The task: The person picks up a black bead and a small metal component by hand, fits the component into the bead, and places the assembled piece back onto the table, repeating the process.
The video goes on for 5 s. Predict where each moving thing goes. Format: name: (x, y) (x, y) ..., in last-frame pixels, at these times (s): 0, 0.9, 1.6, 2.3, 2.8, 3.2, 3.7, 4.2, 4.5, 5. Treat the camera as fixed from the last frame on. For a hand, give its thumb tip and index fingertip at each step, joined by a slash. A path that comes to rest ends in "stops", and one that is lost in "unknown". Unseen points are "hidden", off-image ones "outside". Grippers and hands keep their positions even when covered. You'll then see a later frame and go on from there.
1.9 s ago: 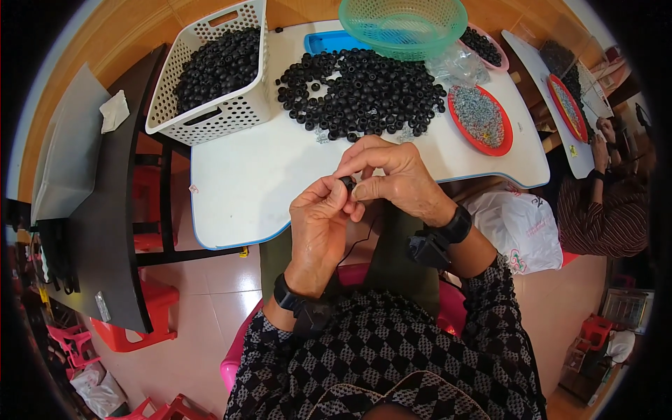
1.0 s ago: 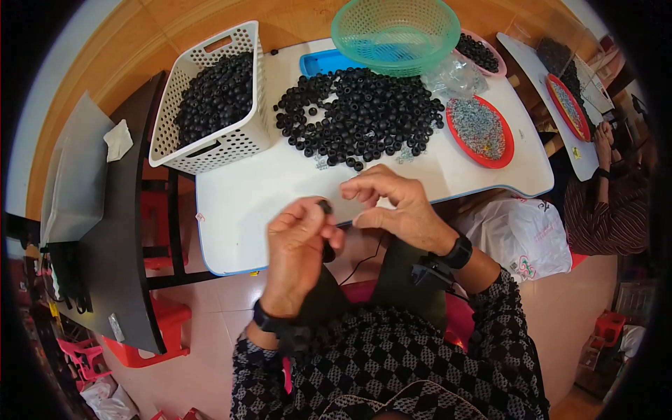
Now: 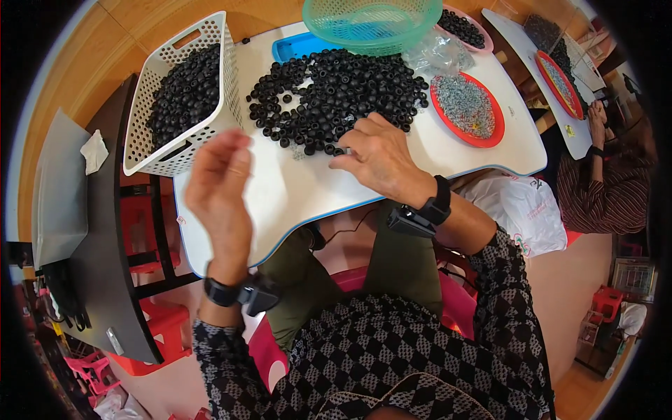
black bead: (338, 152) (313, 159) (304, 176) (291, 179) (286, 180) (286, 179) (288, 178) (305, 146) (318, 145) (313, 147)
small metal spring: hidden hidden hidden hidden hidden (325, 131) (316, 123) (311, 154) (320, 153) (317, 152)
left hand: (239, 162)/(232, 144) (290, 169)/(297, 167) (278, 185)/(296, 181) (274, 186)/(289, 187) (262, 187)/(276, 185) (256, 187)/(270, 186) (256, 185)/(270, 183) (288, 159)/(287, 154) (311, 157)/(305, 152) (306, 158)/(300, 152)
right hand: (337, 170)/(343, 160) (308, 176)/(298, 161) (302, 194)/(292, 177) (344, 178)/(343, 164) (327, 169)/(324, 156) (331, 142)/(325, 135) (323, 139)/(317, 129) (320, 163)/(310, 148) (325, 162)/(318, 148) (318, 164)/(316, 148)

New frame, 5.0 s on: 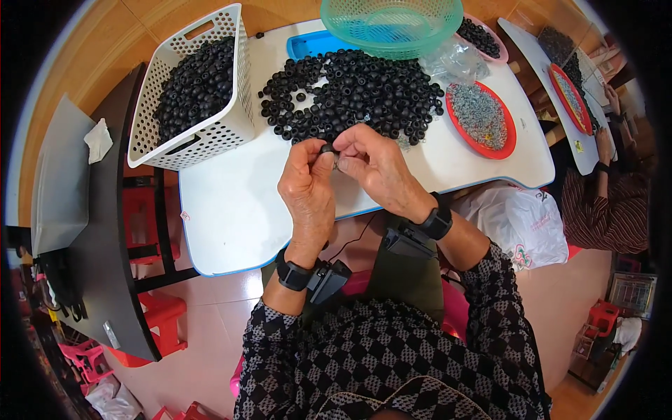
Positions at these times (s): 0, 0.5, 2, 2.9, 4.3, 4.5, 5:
black bead: (327, 150) (317, 146) (321, 145) (445, 201) hidden hidden hidden
small metal spring: (337, 161) (329, 160) (333, 161) (601, 173) (550, 197) (541, 186) (540, 179)
left hand: (325, 166)/(319, 159) (316, 162)/(309, 157) (321, 157)/(316, 155) (425, 214)/(435, 212) (543, 198)/(540, 197) (527, 191)/(526, 186) (529, 178)/(528, 187)
right hand: (338, 174)/(337, 157) (335, 172)/(331, 162) (335, 178)/(337, 172) (600, 187)/(596, 176) (551, 209)/(552, 195) (545, 199)/(546, 188) (541, 192)/(544, 180)

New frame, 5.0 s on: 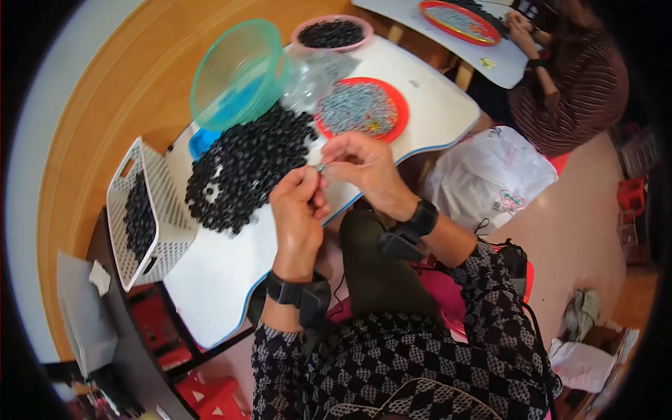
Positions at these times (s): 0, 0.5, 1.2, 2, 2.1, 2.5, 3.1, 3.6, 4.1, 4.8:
black bead: hidden hidden hidden hidden hidden hidden hidden (223, 248) (207, 259) (210, 264)
small metal spring: (320, 168) (288, 187) (253, 189) (239, 198) (236, 200) (246, 194) (248, 198) (252, 203) (230, 232) (218, 259)
left hand: (306, 178)/(314, 185) (275, 195)/(283, 206) (243, 199)/(255, 208) (229, 206)/(239, 218) (226, 205)/(235, 219) (222, 215)/(227, 224) (233, 225)/(232, 224) (219, 257)/(225, 238) (196, 266)/(208, 258) (204, 276)/(210, 264)
right hand: (326, 180)/(322, 166) (290, 200)/(287, 191) (259, 194)/(259, 192) (244, 206)/(241, 203) (242, 209)/(238, 203) (253, 199)/(248, 197) (255, 202)/(251, 200) (260, 212)/(254, 208) (237, 240)/(231, 235) (224, 267)/(218, 260)

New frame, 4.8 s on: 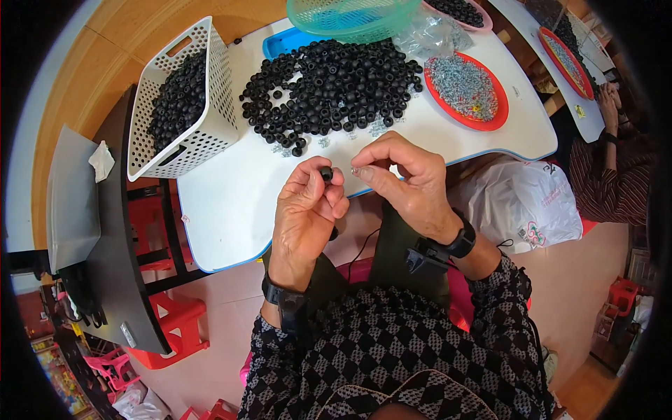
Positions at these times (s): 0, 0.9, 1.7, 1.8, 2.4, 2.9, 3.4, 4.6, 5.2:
black bead: (326, 173) (329, 172) (326, 186) (327, 185) (317, 182) (257, 172) (230, 171) (235, 178) (246, 179)
left hand: (309, 186)/(323, 173) (313, 180)/(328, 172) (307, 190)/(327, 189) (313, 195)/(328, 196) (302, 192)/(315, 195) (245, 181)/(261, 183) (220, 181)/(234, 179) (226, 190)/(237, 188) (236, 189)/(248, 187)
right hand: (358, 184)/(355, 173) (347, 190)/(344, 179) (332, 195)/(329, 181) (329, 200)/(328, 187) (321, 199)/(309, 187) (267, 165)/(260, 155) (250, 97)/(247, 102) (265, 113)/(254, 112) (259, 152)/(259, 156)

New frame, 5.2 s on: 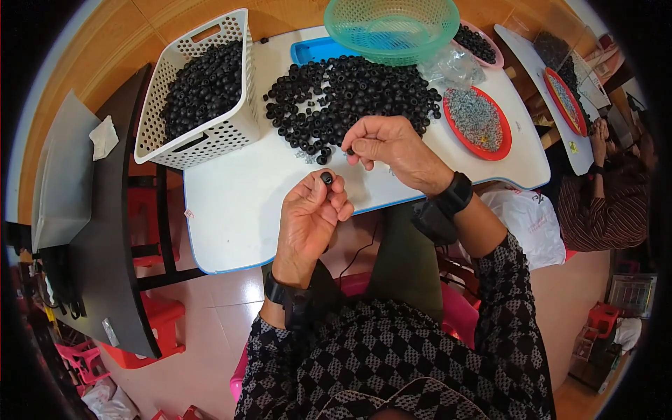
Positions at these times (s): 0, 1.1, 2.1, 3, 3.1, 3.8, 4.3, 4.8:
black bead: (327, 178) (334, 188) (327, 199) (330, 194) (331, 194) (334, 194) (342, 198) (347, 200)
small black plastic insert: (350, 151) (342, 192) (335, 203) (337, 197) (337, 196) (340, 197) hidden hidden
left hand: (314, 188)/(327, 188) (318, 197)/(333, 199) (316, 208)/(328, 207) (319, 202)/(333, 201) (319, 202)/(333, 201) (323, 202)/(332, 198) (332, 202)/(341, 208) (339, 202)/(349, 209)
right hand: (348, 153)/(344, 158) (344, 206)/(344, 196) (336, 215)/(336, 209) (341, 209)/(333, 197) (342, 209)/(336, 197) (342, 210)/(345, 202) (344, 217)/(336, 199) (346, 216)/(340, 204)

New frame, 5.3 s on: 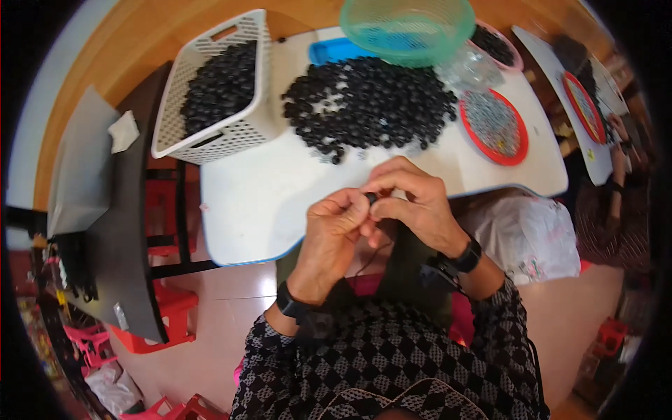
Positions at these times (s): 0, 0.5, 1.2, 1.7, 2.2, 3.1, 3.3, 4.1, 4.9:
black bead: (336, 160) (336, 160) (335, 165) (334, 169) (326, 173) (261, 188) (260, 194) (314, 204) (351, 220)
small metal spring: hidden hidden hidden hidden hidden (300, 181) (290, 189) (303, 219) hidden
left hand: (359, 206)/(370, 210) (201, 93)/(201, 90) (313, 176)/(312, 168) (320, 178)/(326, 172) (311, 177)/(323, 175) (242, 203)/(252, 196) (239, 209)/(247, 201) (292, 222)/(305, 217) (327, 232)/(344, 228)
right hand: (374, 221)/(363, 202) (413, 177)/(407, 170) (338, 174)/(332, 165) (329, 183)/(328, 171) (328, 189)/(315, 175) (312, 194)/(303, 188) (298, 193)/(292, 194) (311, 228)/(310, 225) (337, 239)/(345, 225)

